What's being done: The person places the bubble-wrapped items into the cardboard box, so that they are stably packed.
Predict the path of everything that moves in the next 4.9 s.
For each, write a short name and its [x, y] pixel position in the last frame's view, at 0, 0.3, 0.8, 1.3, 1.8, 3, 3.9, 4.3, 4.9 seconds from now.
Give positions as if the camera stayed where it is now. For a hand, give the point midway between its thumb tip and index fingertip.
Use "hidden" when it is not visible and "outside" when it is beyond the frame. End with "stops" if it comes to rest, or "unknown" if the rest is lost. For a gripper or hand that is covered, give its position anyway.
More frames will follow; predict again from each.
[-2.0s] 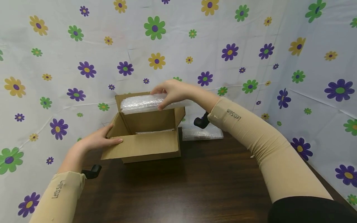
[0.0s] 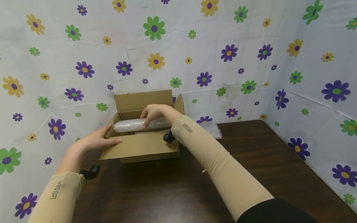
bubble-wrapped brownish item: [211, 131] [211, 131] [211, 131] [211, 131] [211, 131] [211, 131] [211, 131] [211, 131] [199, 139]
right hand: [139, 123] [139, 126] [140, 128] [141, 127] [138, 126] [196, 113] [205, 130] [203, 131] [201, 133]

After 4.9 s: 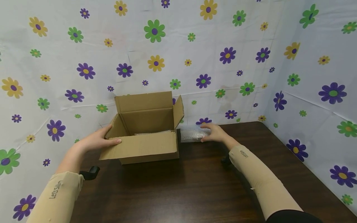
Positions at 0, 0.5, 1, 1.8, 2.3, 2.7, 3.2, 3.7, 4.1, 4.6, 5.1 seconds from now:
right hand: [201, 134] [200, 135] [199, 136] [200, 136] [202, 133] [206, 129] [208, 130] [209, 131] [212, 133] [208, 131] [201, 120]

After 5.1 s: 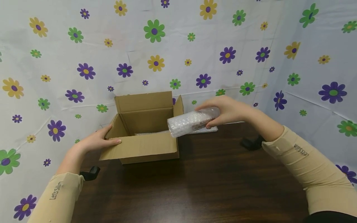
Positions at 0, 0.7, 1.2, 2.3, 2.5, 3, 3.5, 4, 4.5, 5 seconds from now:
bubble-wrapped brownish item: [193, 121] [160, 107] [143, 103] [138, 102] [139, 104] [140, 108] [140, 111] [142, 114] [143, 115] [152, 129]
right hand: [201, 119] [166, 105] [148, 101] [139, 102] [140, 104] [139, 107] [141, 109] [142, 112] stops

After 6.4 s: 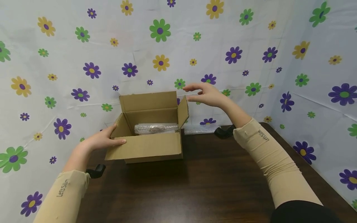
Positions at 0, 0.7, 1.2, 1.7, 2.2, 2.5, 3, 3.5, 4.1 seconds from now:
right hand: [184, 94] [205, 117] [206, 125] [204, 127] [202, 129] [201, 130] stops

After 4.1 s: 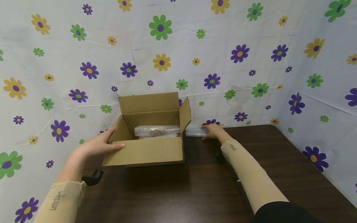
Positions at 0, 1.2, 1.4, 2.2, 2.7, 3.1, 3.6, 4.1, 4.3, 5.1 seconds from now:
flat bluish bubble-wrapped item: [201, 132] [205, 129] [207, 128] [215, 134] [213, 138] [211, 139] [209, 140] [204, 136] [197, 131] [168, 117]
right hand: [202, 134] [209, 130] [212, 130] [219, 136] [218, 140] [217, 140] [215, 141] [209, 136] [203, 131] [174, 116]

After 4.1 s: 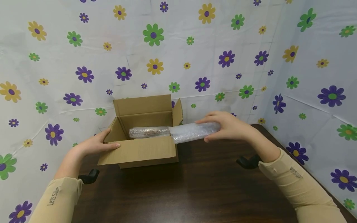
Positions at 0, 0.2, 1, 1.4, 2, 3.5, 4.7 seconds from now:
flat bluish bubble-wrapped item: [195, 132] [188, 128] [161, 115] [149, 114] [141, 117] [142, 126] [148, 135]
right hand: [200, 132] [194, 128] [167, 115] [154, 115] [143, 117] [138, 126] [151, 111]

